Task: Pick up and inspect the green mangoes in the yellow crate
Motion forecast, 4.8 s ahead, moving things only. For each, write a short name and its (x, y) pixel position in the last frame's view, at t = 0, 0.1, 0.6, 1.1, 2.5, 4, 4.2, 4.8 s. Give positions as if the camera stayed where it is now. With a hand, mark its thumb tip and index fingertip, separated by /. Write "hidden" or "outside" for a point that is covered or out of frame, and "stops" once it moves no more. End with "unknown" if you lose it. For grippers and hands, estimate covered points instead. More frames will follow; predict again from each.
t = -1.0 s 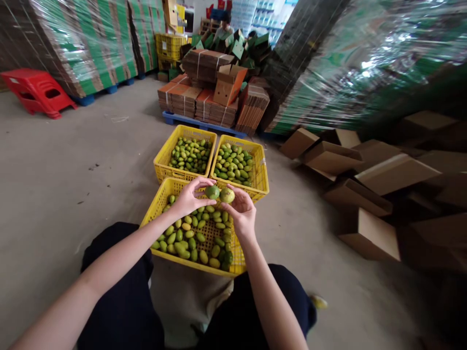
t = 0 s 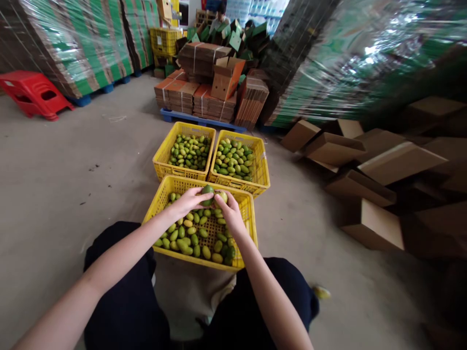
dark green mango: (207, 194) (207, 196) (198, 191) (199, 194) (199, 196) (193, 193) (188, 191) (184, 189)
left hand: (214, 195)/(215, 192) (211, 193)/(214, 191) (205, 178)/(207, 188) (201, 177)/(209, 185) (206, 184)/(207, 190) (200, 182)/(199, 183) (192, 181)/(193, 183) (187, 177)/(187, 180)
right hand: (217, 194)/(217, 193) (221, 192)/(219, 195) (229, 188)/(223, 193) (232, 187)/(222, 195) (222, 190)/(218, 196) (221, 191)/(221, 195) stops

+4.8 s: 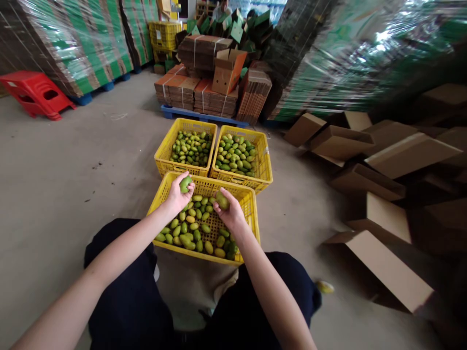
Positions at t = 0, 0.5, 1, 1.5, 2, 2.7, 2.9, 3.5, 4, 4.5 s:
dark green mango: (185, 185) (190, 184) (196, 184) (201, 185) (201, 186) (202, 186) (205, 187) (205, 187) (205, 188) (207, 180)
yellowish mango: (222, 200) (221, 200) (217, 193) (219, 191) (216, 194) (214, 192) (216, 195) (220, 190) (220, 187) (220, 183)
left hand: (188, 173)/(188, 176) (191, 179)/(196, 174) (195, 178)/(201, 179) (199, 171)/(209, 185) (199, 173)/(205, 185) (204, 175)/(208, 181) (209, 183)/(208, 179) (210, 200)/(204, 182) (209, 198)/(207, 182) (203, 181)/(204, 176)
right hand: (220, 188)/(221, 193) (222, 186)/(216, 190) (219, 188)/(212, 189) (226, 182)/(210, 190) (219, 183)/(213, 194) (208, 198)/(210, 188) (218, 192)/(214, 184) (214, 196)/(220, 184) (216, 194)/(224, 183) (225, 188)/(227, 181)

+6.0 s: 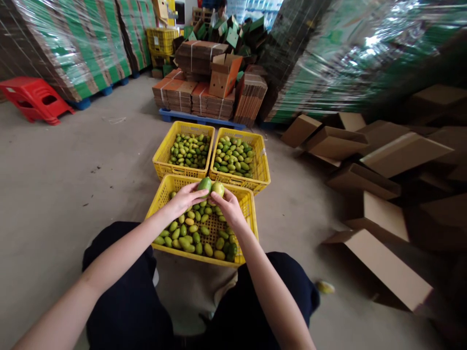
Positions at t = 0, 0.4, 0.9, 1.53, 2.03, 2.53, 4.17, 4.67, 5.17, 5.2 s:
dark green mango: (204, 186) (207, 186) (205, 186) (196, 187) (206, 193) (206, 190) (197, 219) hidden hidden hidden
yellowish mango: (217, 190) (221, 188) (218, 188) (228, 200) (229, 196) (229, 195) hidden hidden hidden hidden
left hand: (209, 191)/(210, 185) (206, 189)/(206, 181) (205, 185)/(208, 182) (195, 178)/(201, 169) (202, 179)/(213, 173) (202, 179)/(211, 171) (202, 208)/(199, 204) (226, 154)/(223, 156) unknown
right hand: (214, 192)/(212, 191) (219, 190)/(222, 185) (221, 189)/(218, 184) (231, 187)/(229, 189) (245, 185)/(233, 182) (243, 183)/(236, 186) (211, 246)/(210, 239) (226, 238)/(225, 228) (216, 242)/(215, 228) (215, 242)/(214, 228)

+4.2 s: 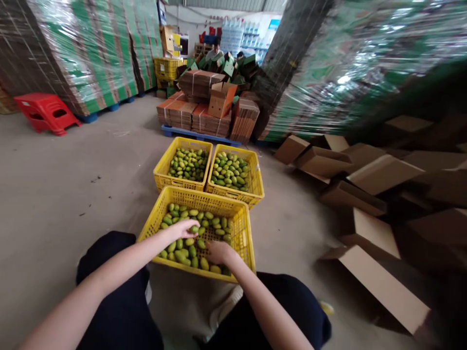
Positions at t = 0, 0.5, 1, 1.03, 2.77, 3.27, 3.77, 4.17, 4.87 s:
green mango: hidden hidden hidden hidden (210, 224) (213, 222) (215, 213) (235, 204) (221, 203)
left hand: (199, 218)/(196, 213) (222, 167)/(220, 169) unknown
right hand: (207, 256)/(206, 249) (222, 248)/(221, 239) (212, 252)/(211, 238) (211, 252)/(211, 238) (209, 227)/(211, 221) (216, 227)/(215, 219) (212, 214)/(212, 215) (227, 200)/(225, 200) (223, 207)/(217, 197)

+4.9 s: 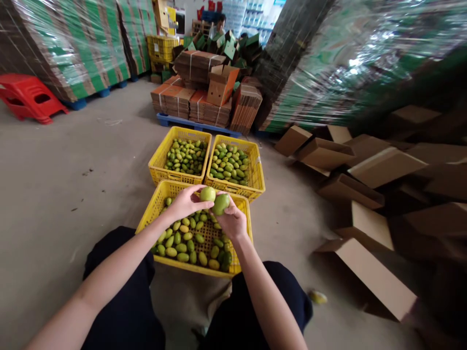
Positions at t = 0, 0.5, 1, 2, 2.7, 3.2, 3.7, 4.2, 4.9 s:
light green mango: (208, 195) (211, 197) (209, 197) (204, 197) (205, 192) (205, 188) (208, 199) (203, 191) (199, 203)
green mango: (221, 203) (228, 197) (223, 199) (216, 205) (219, 198) (229, 197) (224, 198) (223, 198) (220, 206)
left hand: (214, 205)/(209, 189) (216, 207)/(212, 191) (213, 208)/(215, 189) (207, 185)/(209, 198) (210, 202)/(208, 187) (206, 195)/(204, 181) (212, 212)/(212, 190) (199, 190)/(208, 183) (201, 190)/(207, 193)
right hand: (224, 208)/(217, 196) (230, 198)/(228, 198) (218, 205)/(226, 192) (222, 197)/(213, 200) (213, 206)/(224, 194) (225, 201)/(231, 195) (216, 205)/(227, 195) (228, 197)/(225, 192) (230, 191)/(216, 193)

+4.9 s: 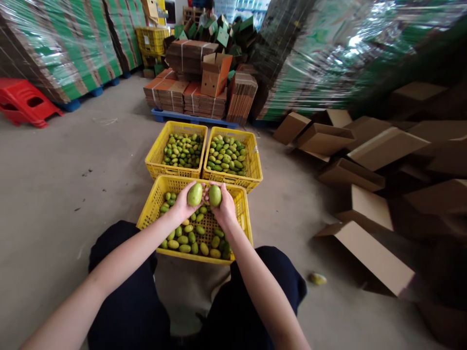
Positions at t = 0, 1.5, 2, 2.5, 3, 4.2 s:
light green mango: (195, 194) (192, 191) (192, 195) (194, 194) (190, 188) (174, 190)
green mango: (215, 195) (214, 200) (218, 200) (220, 197) (223, 190) (204, 236)
left hand: (196, 182)/(202, 184) (191, 181)/(199, 179) (192, 182)/(197, 180) (193, 181)/(201, 182) (187, 178)/(192, 169) (173, 182)/(176, 176)
right hand: (223, 181)/(211, 184) (215, 187)/(213, 188) (224, 186)/(221, 187) (224, 187)/(222, 182) (229, 181)/(226, 176) (202, 212)/(201, 213)

